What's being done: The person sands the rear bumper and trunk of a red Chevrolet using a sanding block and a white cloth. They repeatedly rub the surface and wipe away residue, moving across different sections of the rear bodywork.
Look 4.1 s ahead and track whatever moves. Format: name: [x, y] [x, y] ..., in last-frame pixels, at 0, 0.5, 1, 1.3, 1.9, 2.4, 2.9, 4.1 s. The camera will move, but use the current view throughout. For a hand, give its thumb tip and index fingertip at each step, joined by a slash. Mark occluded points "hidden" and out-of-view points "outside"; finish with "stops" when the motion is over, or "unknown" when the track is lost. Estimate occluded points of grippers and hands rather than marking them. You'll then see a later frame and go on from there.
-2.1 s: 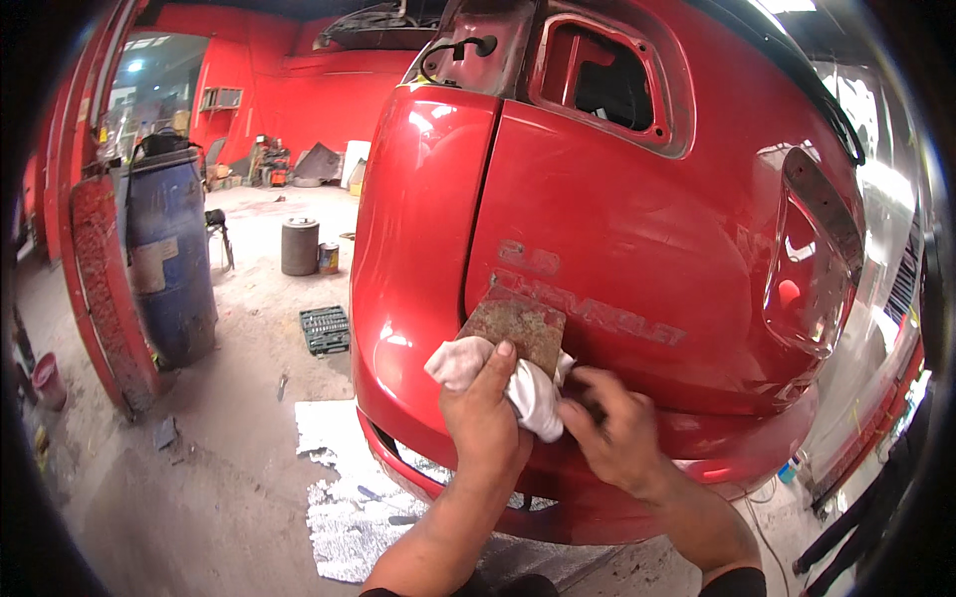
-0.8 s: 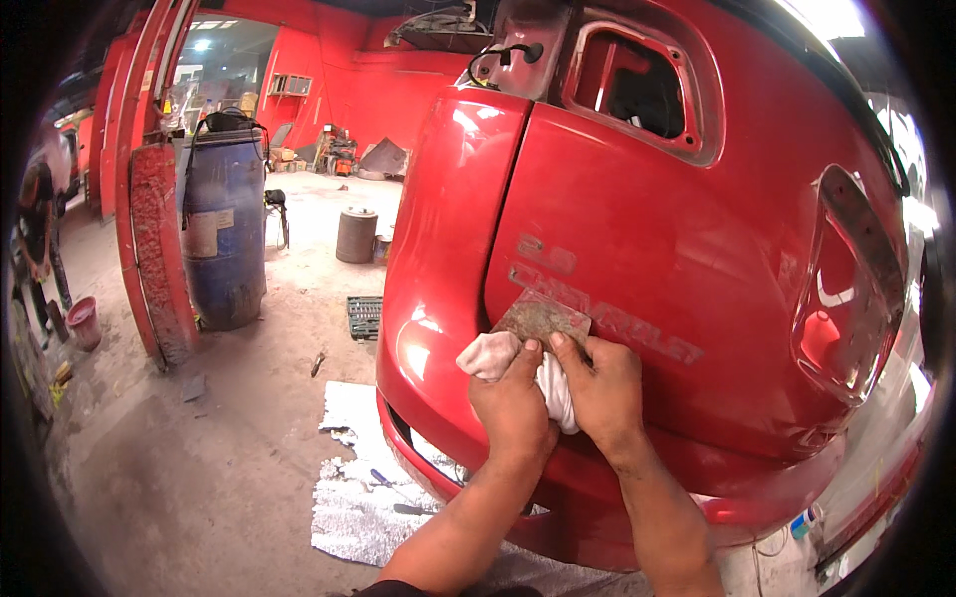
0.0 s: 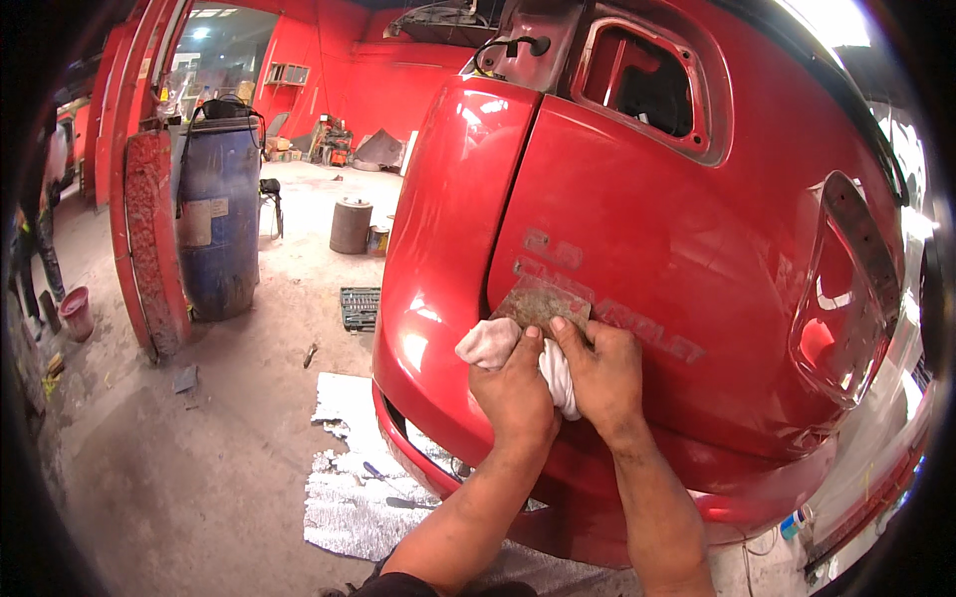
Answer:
flat rusty metal scraper (sanding block): [541, 309] [537, 302] [544, 299] [543, 292] [534, 262] [530, 280] [538, 275] [539, 258]
white cloth: [515, 357] [511, 350] [512, 343] [511, 333] [497, 298] [495, 312] [500, 313] [494, 249]
left hand: [532, 330]/[523, 333] [530, 323]/[519, 326] [529, 314]/[522, 319] [531, 304]/[519, 303] [519, 279]/[511, 283] [515, 286]/[506, 279] [522, 286]/[511, 284] [515, 251]/[508, 241]
right hand: [560, 320]/[568, 344] [557, 320]/[563, 341] [558, 312]/[569, 341] [556, 298]/[570, 330] [546, 278]/[553, 306] [541, 283]/[542, 302] [546, 292]/[545, 313] [523, 399]/[559, 358]

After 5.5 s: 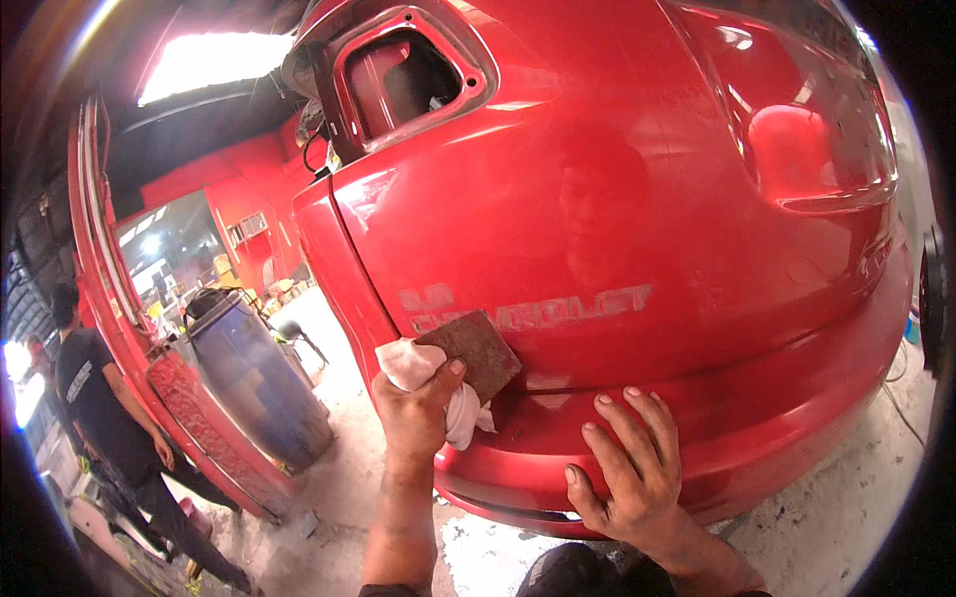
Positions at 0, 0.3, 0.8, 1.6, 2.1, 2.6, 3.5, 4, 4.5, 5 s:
flat rusty metal scraper (sanding block): [472, 355] [456, 340] [454, 354] [277, 489] [372, 439] [463, 344] [454, 348] [480, 345] [503, 370] [521, 293]
white cloth: [433, 384] [423, 374] [419, 379] [266, 518] [357, 470] [432, 366] [415, 370] [436, 364] [446, 375] [485, 256]
left hand: [454, 361]/[441, 362] [459, 358]/[445, 360] [454, 359]/[439, 351] [276, 499]/[259, 486] [370, 450]/[363, 448] [458, 351]/[448, 351] [445, 354]/[433, 351] [476, 345]/[464, 343] [491, 370]/[464, 330] [499, 292]/[482, 255]
right hand: [577, 471]/[595, 432] [578, 469]/[597, 431] [576, 477]/[598, 436] [421, 386]/[409, 307] [565, 369]/[535, 289] [734, 382]/[772, 337] [735, 406]/[754, 375] stops

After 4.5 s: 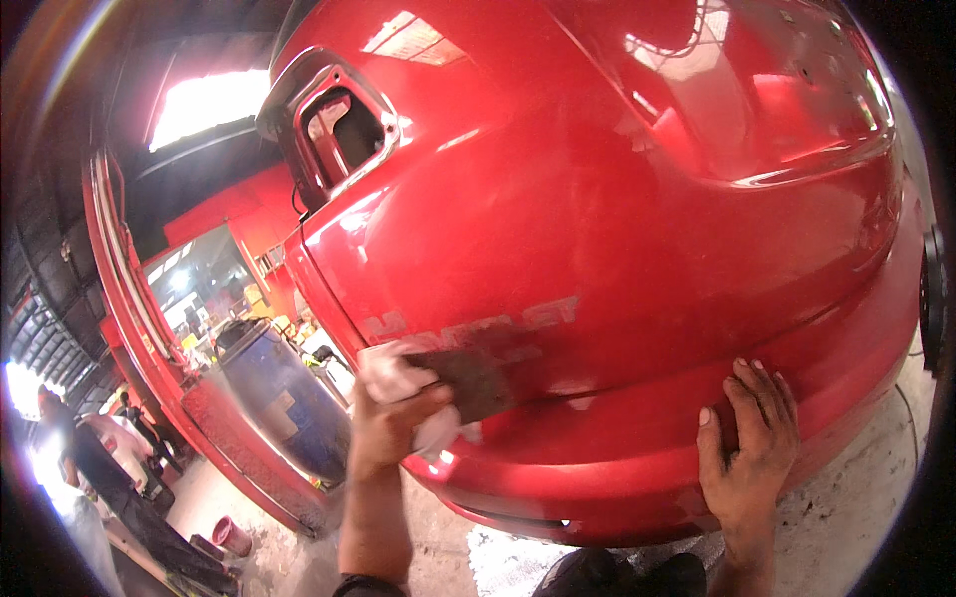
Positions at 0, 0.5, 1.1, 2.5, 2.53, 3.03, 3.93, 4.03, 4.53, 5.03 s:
flat rusty metal scraper (sanding block): [460, 384] [469, 313] [477, 331] [481, 357] [480, 350] [494, 341] [550, 325] [546, 321] [546, 321] [308, 509]
white cloth: [408, 390] [432, 284] [444, 307] [440, 407] [440, 402] [449, 394] [494, 380] [491, 375] [491, 369] [325, 542]
left hand: [447, 385]/[423, 350] [446, 315]/[431, 282] [459, 337]/[443, 306] [464, 384]/[467, 365] [464, 385]/[466, 366] [471, 372]/[472, 355] [516, 363]/[521, 344] [514, 358]/[520, 339] [519, 352]/[524, 343] [309, 527]/[308, 526]
right hand: [713, 416]/[737, 384] [716, 417]/[736, 383] [719, 414]/[738, 382] [498, 421]/[454, 395] [496, 422]/[451, 396] [504, 412]/[460, 385] [550, 403]/[514, 367] [549, 401]/[512, 362] [550, 390]/[510, 355] [502, 358]/[479, 264]

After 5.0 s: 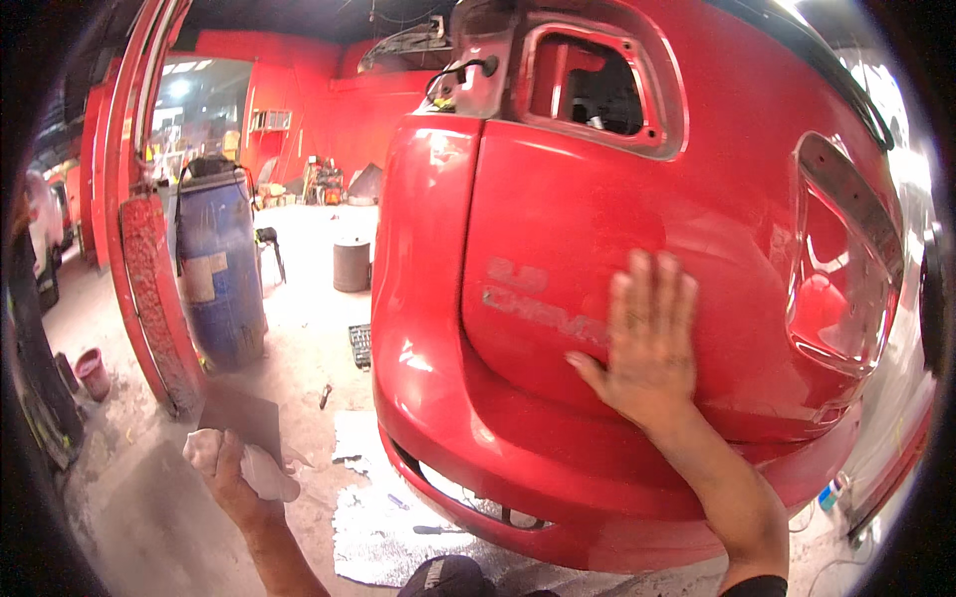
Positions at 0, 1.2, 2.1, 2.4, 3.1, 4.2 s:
flat rusty metal scraper (sanding block): [241, 415] [501, 334] [491, 325] [505, 336] [498, 321] [500, 330]
white cloth: [248, 464] [499, 383] [483, 373] [499, 387] [494, 370] [497, 379]
left hand: [233, 438]/[233, 436] [503, 352]/[500, 352] [488, 343]/[484, 345] [503, 351]/[496, 352] stops
right hand: [574, 359]/[618, 274] [545, 368]/[523, 339] [539, 359]/[514, 333] [549, 370]/[524, 344] [549, 356]/[520, 333] [549, 358]/[521, 332]

